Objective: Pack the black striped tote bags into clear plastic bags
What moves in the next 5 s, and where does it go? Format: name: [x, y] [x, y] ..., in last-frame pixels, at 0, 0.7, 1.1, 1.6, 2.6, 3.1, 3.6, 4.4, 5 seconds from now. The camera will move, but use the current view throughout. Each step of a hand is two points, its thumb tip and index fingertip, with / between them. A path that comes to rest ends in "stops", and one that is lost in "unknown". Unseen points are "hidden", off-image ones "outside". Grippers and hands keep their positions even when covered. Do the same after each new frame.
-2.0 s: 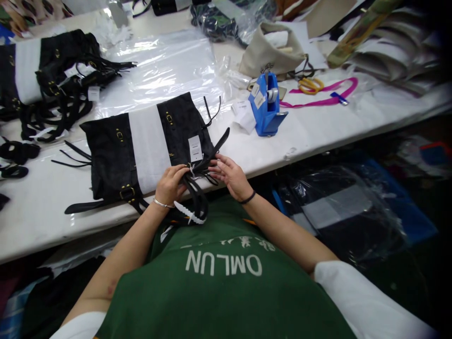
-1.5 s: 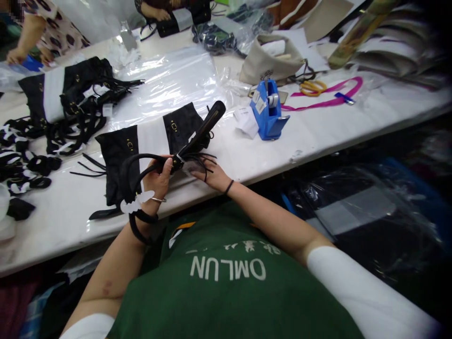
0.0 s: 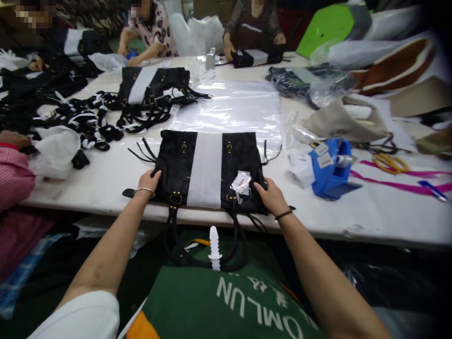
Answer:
black tote bag with pale stripe: [207, 169] [217, 176] [217, 173] [213, 175] [222, 188] [219, 187] [222, 185] [222, 185] [224, 189]
left hand: [160, 173]/[158, 174] [168, 185]/[170, 182] [173, 185]/[174, 182] [164, 175]/[172, 179] [190, 163]/[190, 154] [183, 143]/[188, 147] [186, 149]/[184, 149] [195, 159]/[195, 149] [181, 147]/[182, 148]
right hand: [256, 185]/[261, 180] [164, 166]/[176, 170] [169, 169]/[178, 173] [183, 167]/[182, 167] [182, 145]/[184, 142] [200, 142]/[201, 140] [195, 142]/[196, 140] [189, 146]/[189, 149] [187, 144]/[192, 148]

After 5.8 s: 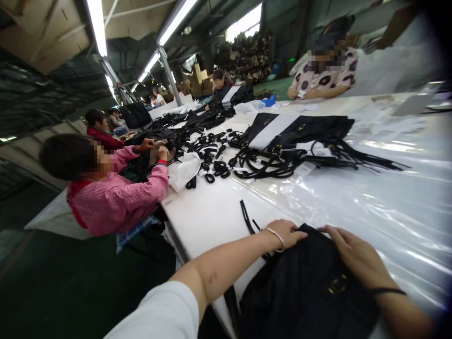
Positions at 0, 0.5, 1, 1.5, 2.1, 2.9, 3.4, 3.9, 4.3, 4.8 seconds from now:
black tote bag with pale stripe: [353, 306] outside outside outside outside outside outside outside outside outside
left hand: [310, 236]/[299, 236] [303, 235]/[300, 235] [305, 229]/[298, 235] [278, 317]/[276, 318] [256, 301]/[238, 306] [269, 298]/[262, 297] [255, 300]/[265, 302] [244, 292]/[255, 285] [248, 307]/[241, 306] [243, 294]/[246, 295]
right hand: [322, 229]/[316, 231] [313, 236]/[321, 242] [302, 220]/[313, 229] [315, 216]/[321, 229] [318, 216]/[322, 226] [326, 218]/[329, 233] [329, 221]/[333, 237] [335, 222]/[337, 237] stops

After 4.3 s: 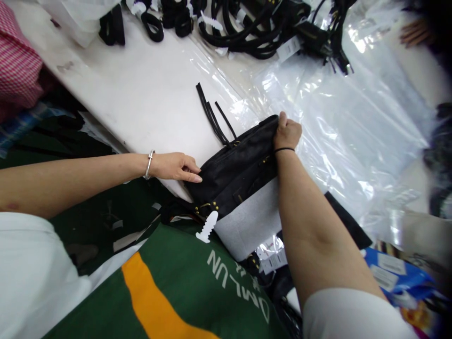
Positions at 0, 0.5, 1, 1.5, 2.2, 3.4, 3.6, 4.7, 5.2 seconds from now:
black tote bag with pale stripe: [263, 207] [263, 208] [262, 206] [261, 209] [248, 210] [249, 192] [273, 213] [274, 209] [271, 209]
left hand: [200, 181]/[193, 181] [196, 173]/[198, 173] [210, 168]/[204, 164] [220, 165]/[210, 171] [262, 147]/[273, 130] [243, 138]/[246, 116] [303, 180]/[295, 165] [301, 242]/[286, 234] [301, 242]/[287, 236]
right hand: [285, 111]/[275, 127] [284, 112]/[274, 127] [282, 110]/[271, 125] [271, 120]/[271, 127] [270, 119]/[269, 122] [316, 226]/[316, 222] [350, 263]/[343, 251] [289, 247]/[294, 246] [305, 273]/[300, 269]

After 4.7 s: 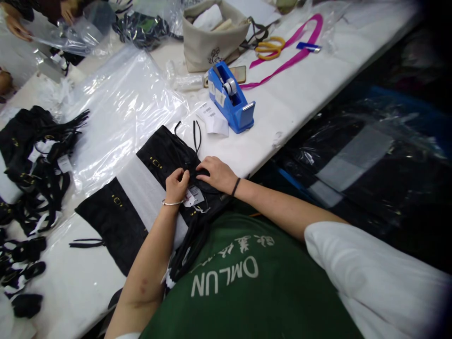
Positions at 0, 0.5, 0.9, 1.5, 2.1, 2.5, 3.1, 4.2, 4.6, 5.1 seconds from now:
black tote bag with pale stripe: [147, 205] [146, 208] [146, 206] [148, 200] [147, 203] [156, 204] [156, 205] [156, 205] [162, 204] [163, 201]
left hand: [188, 171]/[184, 181] [188, 172]/[184, 182] [181, 173]/[179, 183] [180, 175]/[179, 185] [188, 170]/[188, 178] [152, 142]/[153, 138] [165, 135]/[167, 140] unknown
right hand: [198, 177]/[198, 171] [215, 167]/[215, 169] [224, 159]/[214, 158] [175, 162]/[167, 151] [196, 155]/[186, 148] [178, 154]/[169, 149] [184, 154]/[182, 151] [160, 148]/[152, 137] [169, 154]/[166, 138] [161, 152]/[160, 138]

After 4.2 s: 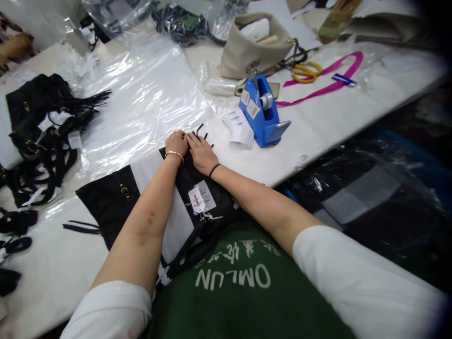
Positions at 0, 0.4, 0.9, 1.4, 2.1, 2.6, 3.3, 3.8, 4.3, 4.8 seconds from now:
black tote bag with pale stripe: [166, 202] [169, 201] [170, 199] [171, 201] [171, 200] [174, 197] [172, 199] [169, 200] [171, 201] [172, 197]
right hand: [183, 145]/[177, 132] [187, 153]/[187, 136] [181, 149]/[183, 135] [179, 153]/[180, 139] stops

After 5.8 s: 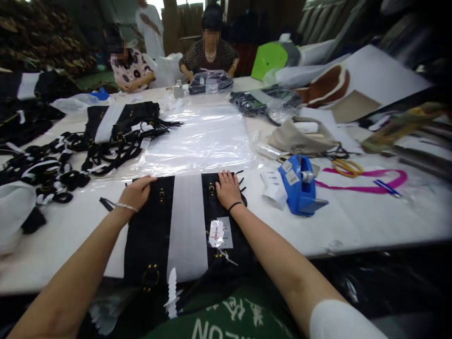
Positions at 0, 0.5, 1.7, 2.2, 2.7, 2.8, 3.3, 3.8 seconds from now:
left hand: [148, 187]/[155, 180] [196, 172]/[195, 171] [203, 160]/[200, 150] [204, 161]/[204, 158] unknown

